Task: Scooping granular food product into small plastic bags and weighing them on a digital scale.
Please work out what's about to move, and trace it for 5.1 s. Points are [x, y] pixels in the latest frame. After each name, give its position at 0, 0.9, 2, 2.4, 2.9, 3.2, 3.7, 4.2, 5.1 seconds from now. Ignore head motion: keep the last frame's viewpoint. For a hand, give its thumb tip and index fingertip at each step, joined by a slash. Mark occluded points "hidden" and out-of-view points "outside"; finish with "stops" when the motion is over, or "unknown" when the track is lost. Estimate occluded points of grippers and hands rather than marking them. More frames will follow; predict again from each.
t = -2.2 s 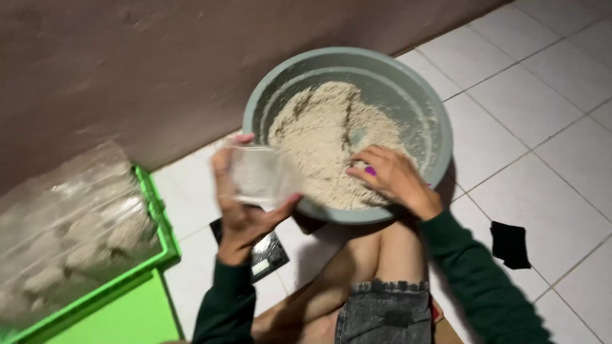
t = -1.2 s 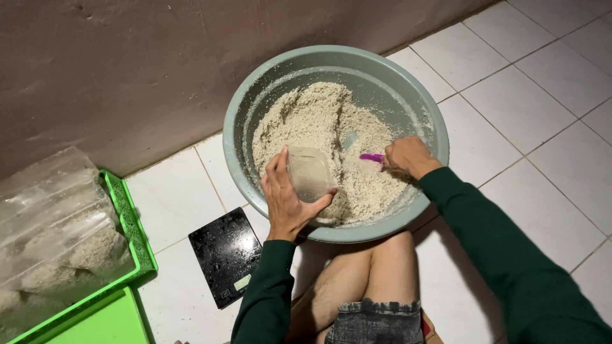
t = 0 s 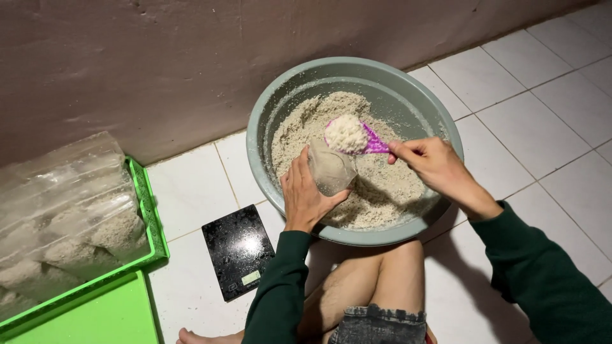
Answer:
purple plastic spoon: [378, 145] [364, 150] [409, 161] [393, 174] [395, 183] [402, 174] [383, 147] [370, 151] [369, 154]
right hand: [395, 148]/[394, 169] [381, 163]/[388, 161] [421, 159]/[424, 163] [401, 176]/[413, 176] [403, 184]/[410, 194] [419, 180]/[420, 190] [399, 153]/[395, 165] [384, 165]/[387, 164] [384, 164]/[391, 163]

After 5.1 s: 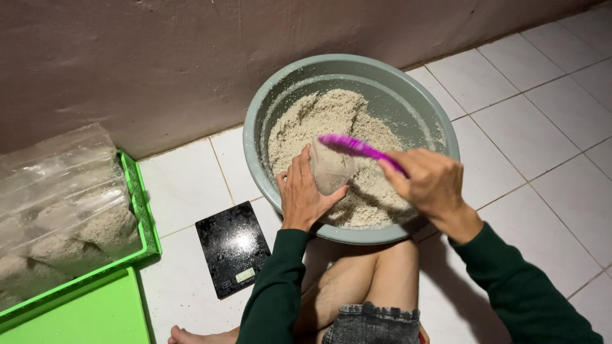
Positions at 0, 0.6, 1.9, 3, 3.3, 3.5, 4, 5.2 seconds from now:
purple plastic spoon: [369, 152] [392, 159] [381, 148] [364, 154] [362, 155] [363, 158] [413, 149] [396, 177]
right hand: [384, 162]/[390, 161] [407, 159]/[407, 164] [401, 151]/[395, 167] [377, 163]/[385, 160] [377, 166]/[382, 160] [379, 167]/[384, 163] [424, 147]/[426, 151] [406, 177]/[408, 184]

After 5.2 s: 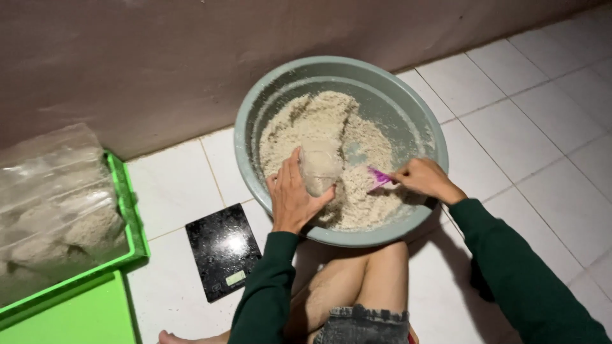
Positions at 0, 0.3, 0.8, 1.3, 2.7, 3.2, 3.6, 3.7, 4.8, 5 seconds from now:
purple plastic spoon: [386, 178] [387, 153] [362, 153] [358, 155] [383, 138] [367, 157] [383, 174] [389, 173] [363, 147] [360, 148]
right hand: [396, 178]/[398, 185] [400, 157]/[400, 168] [380, 159]/[374, 161] [370, 165]/[373, 161] [394, 148]/[393, 147] [378, 158]/[385, 160] [392, 174]/[402, 179] [396, 174]/[403, 180] [379, 152]/[377, 153] [374, 157]/[373, 154]

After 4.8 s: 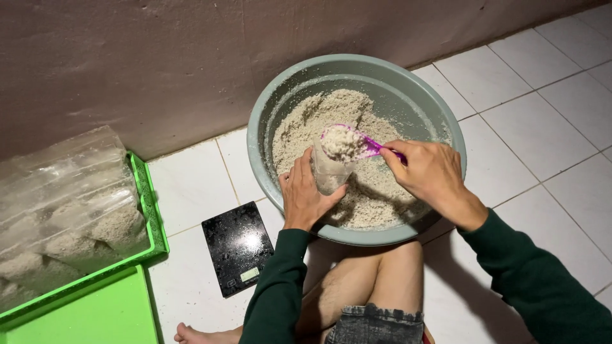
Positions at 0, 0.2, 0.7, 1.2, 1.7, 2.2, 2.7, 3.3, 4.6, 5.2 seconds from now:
purple plastic spoon: [373, 147] [369, 148] [364, 147] [367, 154] [406, 135] [376, 155] [394, 174] [401, 139] [365, 147] [371, 144]
right hand: [389, 152]/[387, 153] [383, 157]/[384, 154] [379, 155]/[382, 155] [384, 161]/[383, 156] [414, 142]/[424, 148] [390, 162]/[395, 163] [405, 177]/[411, 182] [418, 149]/[410, 145] [382, 156]/[382, 155] [392, 156]/[392, 149]

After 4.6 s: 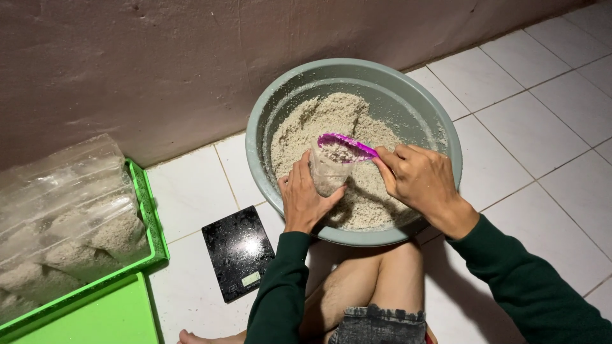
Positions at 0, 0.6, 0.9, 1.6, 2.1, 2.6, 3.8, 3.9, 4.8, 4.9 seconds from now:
small clear plastic bag: [329, 170] [329, 170] [331, 169] [331, 169] [329, 169] [329, 170] [325, 176] [326, 175] [291, 172] [269, 185]
purple plastic spoon: [364, 149] [370, 146] [401, 152] [389, 160] [374, 145] [393, 144] [388, 197] stops
left hand: [343, 190]/[309, 152] [343, 190]/[309, 152] [343, 191]/[310, 152] [344, 190]/[310, 152] [342, 191]/[309, 152] [342, 191]/[309, 153] [303, 159]/[301, 158] [304, 164]/[304, 164] [263, 166]/[264, 170] [240, 181]/[241, 185]
right hand: [380, 157]/[381, 156] [391, 157]/[391, 150] [409, 161]/[423, 168] [406, 169]/[403, 168] [391, 157]/[389, 152] [409, 160]/[411, 153] [353, 167]/[355, 168] [347, 172]/[349, 173] [313, 153]/[316, 155] [292, 162]/[296, 162]

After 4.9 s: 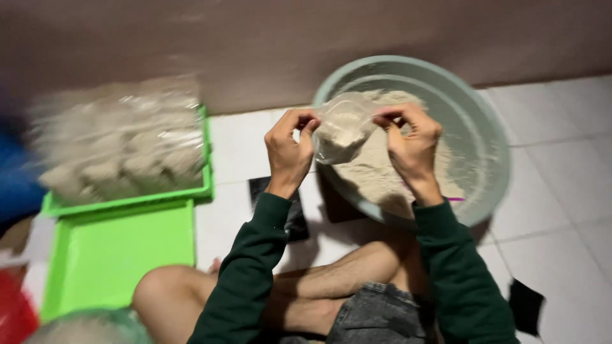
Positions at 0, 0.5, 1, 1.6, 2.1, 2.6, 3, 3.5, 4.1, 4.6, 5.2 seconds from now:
small clear plastic bag: [343, 130] [283, 175] [288, 177] [294, 177] [292, 174] [293, 181] [293, 184] [293, 187] [296, 177] [294, 181] [290, 175]
left hand: [320, 118]/[320, 121] [264, 173]/[265, 172] [270, 181]/[268, 173] [272, 188]/[276, 170] [274, 187]/[275, 170] [269, 192]/[271, 168] [268, 194]/[271, 170] [267, 198]/[271, 172] [273, 195]/[272, 170] [284, 205]/[273, 167] [282, 199]/[273, 171]
right hand: [370, 116]/[375, 116] [305, 164]/[305, 163] [305, 178]/[304, 167] [305, 184]/[304, 174] [304, 183]/[303, 172] [301, 193]/[302, 165] [299, 198]/[300, 167] [299, 202]/[301, 167] [303, 187]/[310, 166] [304, 201]/[299, 189] [301, 194]/[301, 175]

